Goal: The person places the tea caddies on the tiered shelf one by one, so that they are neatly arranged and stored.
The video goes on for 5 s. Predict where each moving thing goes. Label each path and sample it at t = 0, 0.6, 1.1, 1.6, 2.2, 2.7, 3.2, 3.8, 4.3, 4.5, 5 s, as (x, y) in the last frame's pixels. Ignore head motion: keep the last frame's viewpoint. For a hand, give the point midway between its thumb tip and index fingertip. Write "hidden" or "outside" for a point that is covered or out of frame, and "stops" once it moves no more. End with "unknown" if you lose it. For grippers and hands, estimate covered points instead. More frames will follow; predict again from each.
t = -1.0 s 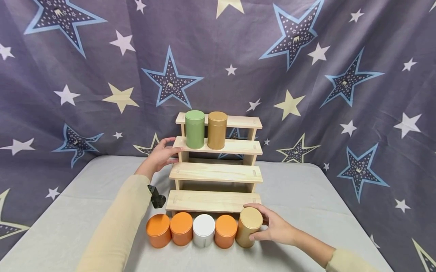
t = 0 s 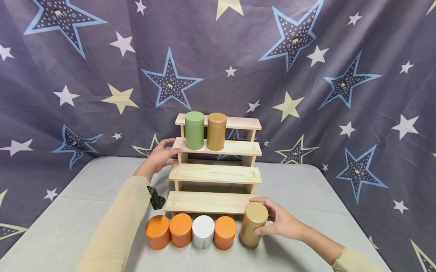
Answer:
tall gold tea caddy: (253, 224) (269, 206) (282, 188) (285, 168) (279, 156) (269, 142) (253, 134) (245, 133) (241, 132) stops
right hand: (248, 214) (265, 196) (278, 178) (281, 158) (277, 144) (267, 131) (252, 124) (243, 122) (239, 122) stops

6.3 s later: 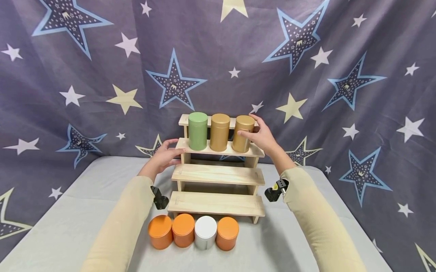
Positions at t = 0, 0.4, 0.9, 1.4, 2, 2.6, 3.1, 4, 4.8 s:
right hand: (240, 123) (245, 124) (253, 138) (250, 164) (243, 196) (235, 220) (227, 227) (221, 227) (220, 227)

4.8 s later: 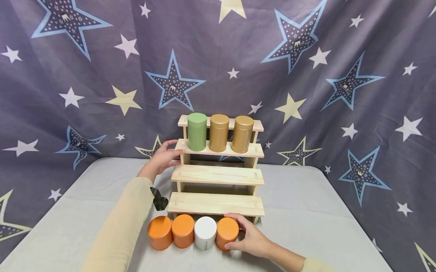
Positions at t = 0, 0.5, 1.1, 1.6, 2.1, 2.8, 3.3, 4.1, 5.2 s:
short orange tea caddy: (227, 234) (227, 234) (229, 225) (227, 193) (219, 178) (206, 170) (200, 166) (196, 165) (195, 164)
right hand: (220, 228) (220, 228) (224, 218) (221, 188) (214, 173) (201, 164) (195, 161) stops

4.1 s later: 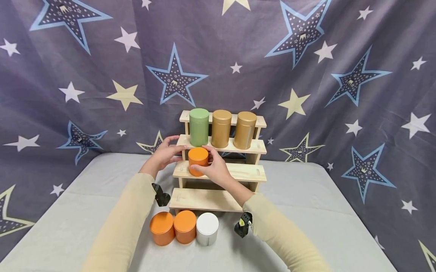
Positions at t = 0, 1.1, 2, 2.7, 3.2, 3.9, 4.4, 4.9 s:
right hand: (193, 155) (195, 155) (205, 160) (214, 174) (215, 191) (213, 218) (210, 222) (204, 224)

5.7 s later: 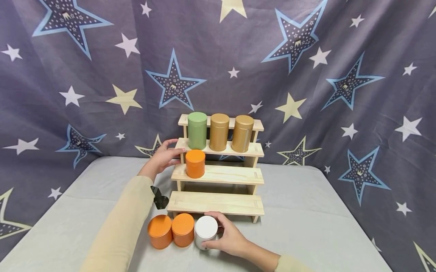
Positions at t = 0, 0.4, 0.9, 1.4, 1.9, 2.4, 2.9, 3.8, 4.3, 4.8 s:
short white tea caddy: (206, 232) (214, 225) (225, 201) (236, 181) (240, 171) (241, 167) stops
right hand: (199, 227) (207, 219) (220, 196) (230, 176) (235, 166) (237, 162) (236, 161) (243, 166) (242, 173) (236, 182)

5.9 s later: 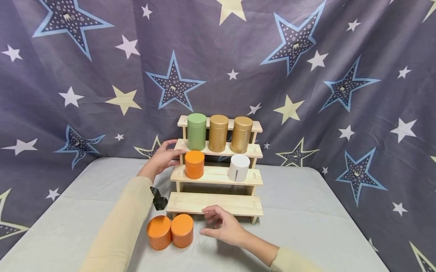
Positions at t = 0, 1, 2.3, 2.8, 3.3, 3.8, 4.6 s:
short orange tea caddy: (182, 230) (183, 230) (188, 223) (193, 206) (197, 197) stops
right hand: (197, 220) (179, 225) (183, 217) (189, 200) (191, 191) stops

